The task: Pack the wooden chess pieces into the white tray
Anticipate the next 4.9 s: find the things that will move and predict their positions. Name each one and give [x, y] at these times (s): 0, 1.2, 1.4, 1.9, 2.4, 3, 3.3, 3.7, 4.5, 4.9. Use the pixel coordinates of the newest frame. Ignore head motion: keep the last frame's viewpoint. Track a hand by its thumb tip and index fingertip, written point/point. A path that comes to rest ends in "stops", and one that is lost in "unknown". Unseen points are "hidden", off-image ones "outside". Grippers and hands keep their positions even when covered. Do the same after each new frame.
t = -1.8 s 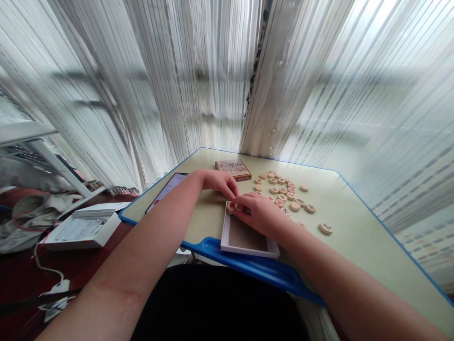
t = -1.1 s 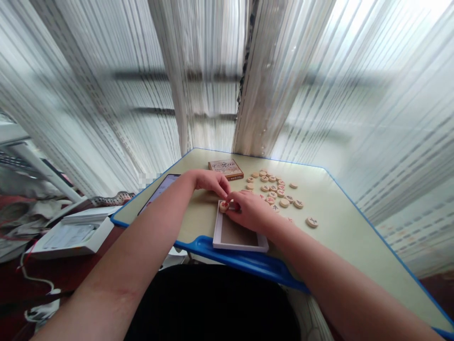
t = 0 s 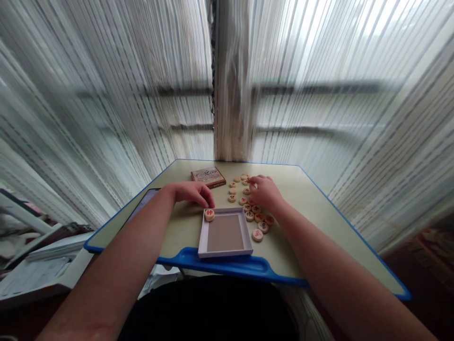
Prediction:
left hand: [207, 209]/[213, 208] [210, 207]/[215, 207] [212, 207]/[216, 207] [221, 206]/[222, 207] [227, 207]/[226, 208] stops
right hand: [252, 184]/[247, 183] [245, 192]/[235, 191] [259, 185]/[252, 181] [260, 186]/[260, 184] [272, 202]/[266, 197] [265, 202]/[260, 200] [266, 191]/[260, 191] [257, 186]/[257, 184] [262, 186]/[256, 179] [270, 191]/[261, 187]

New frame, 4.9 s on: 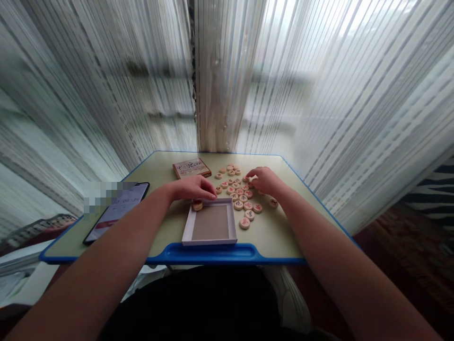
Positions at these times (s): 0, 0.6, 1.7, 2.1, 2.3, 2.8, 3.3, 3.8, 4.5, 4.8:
round wooden chess piece with red character: hidden hidden hidden [211, 219] [210, 220] [211, 216] [201, 222] [199, 222] [195, 220] [194, 220]
right hand: [255, 180]/[246, 177] [257, 178]/[253, 175] [241, 177]/[237, 175] [213, 215]/[211, 214] [213, 216]/[211, 211] [211, 218]/[211, 215] [209, 221]/[209, 222] [201, 222]/[204, 221] [201, 219]/[202, 222] [202, 223]/[194, 224]

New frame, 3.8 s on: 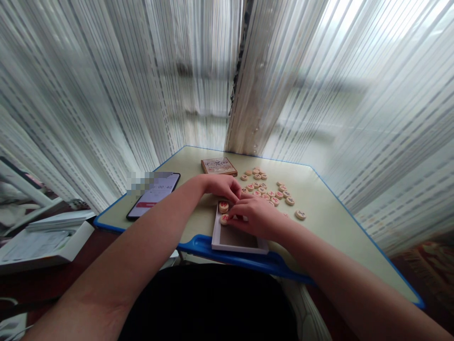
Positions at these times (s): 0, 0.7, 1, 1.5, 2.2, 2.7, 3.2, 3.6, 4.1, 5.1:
left hand: [239, 206]/[237, 203] [239, 206]/[237, 202] [239, 206]/[237, 201] [239, 206]/[239, 202] [241, 204]/[238, 204] [251, 205]/[245, 204] [243, 179]/[239, 185] [224, 176]/[225, 182] [224, 182]/[223, 191] [230, 186]/[228, 194]
right hand: [228, 220]/[230, 220] [229, 218]/[228, 220] [229, 221]/[221, 221] [233, 214]/[229, 217] [278, 186]/[275, 187] [285, 184]/[281, 185] [294, 211]/[284, 205] [283, 213]/[277, 210] [282, 210]/[279, 206] [282, 194]/[276, 192]

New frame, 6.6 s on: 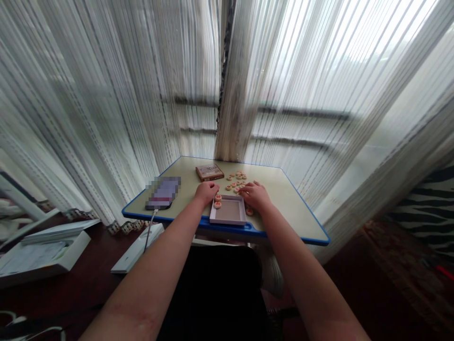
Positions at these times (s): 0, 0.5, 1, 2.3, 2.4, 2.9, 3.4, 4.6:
round wooden chess piece: hidden hidden hidden [247, 196] [244, 198] [232, 209] [234, 209] hidden
right hand: [242, 191]/[238, 191] [246, 190]/[245, 190] [253, 187]/[253, 190] [245, 197]/[249, 196] [241, 199]/[246, 199] [231, 212]/[234, 208] [233, 210]/[234, 208] [259, 175]/[260, 176]

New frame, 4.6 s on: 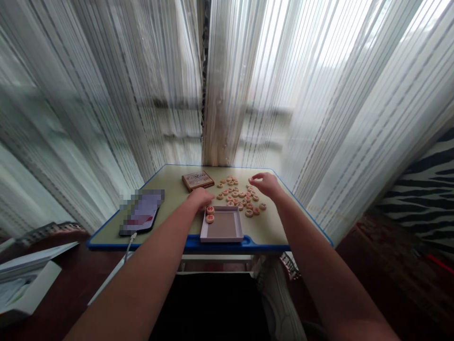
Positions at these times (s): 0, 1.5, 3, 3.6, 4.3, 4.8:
left hand: [211, 199]/[209, 204] [217, 178]/[216, 188] [218, 179]/[213, 188] [218, 179]/[212, 188] [218, 179]/[212, 188] [218, 184]/[213, 190]
right hand: [250, 180]/[252, 181] [252, 180]/[245, 178] [232, 178]/[227, 175] [234, 178]/[231, 178] [237, 177]/[234, 177] [251, 186]/[242, 182]

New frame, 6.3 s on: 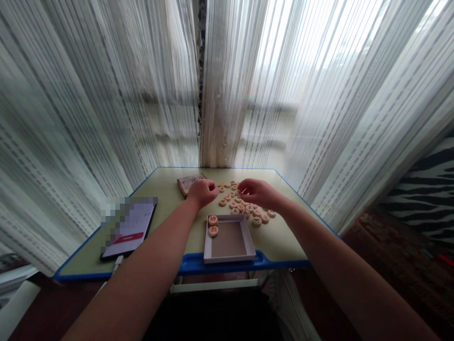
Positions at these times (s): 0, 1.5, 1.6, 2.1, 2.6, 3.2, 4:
round wooden chess piece with red character: [243, 192] [213, 227] stops
shallow white square tray: [229, 239] [229, 239] [229, 239] [229, 239] [229, 239] [229, 238] [233, 222]
right hand: [240, 196]/[236, 191] [221, 232]/[211, 220] [220, 232]/[211, 221] [220, 229]/[211, 226] [215, 231]/[211, 226] [232, 215]/[225, 215] [254, 185]/[249, 185]

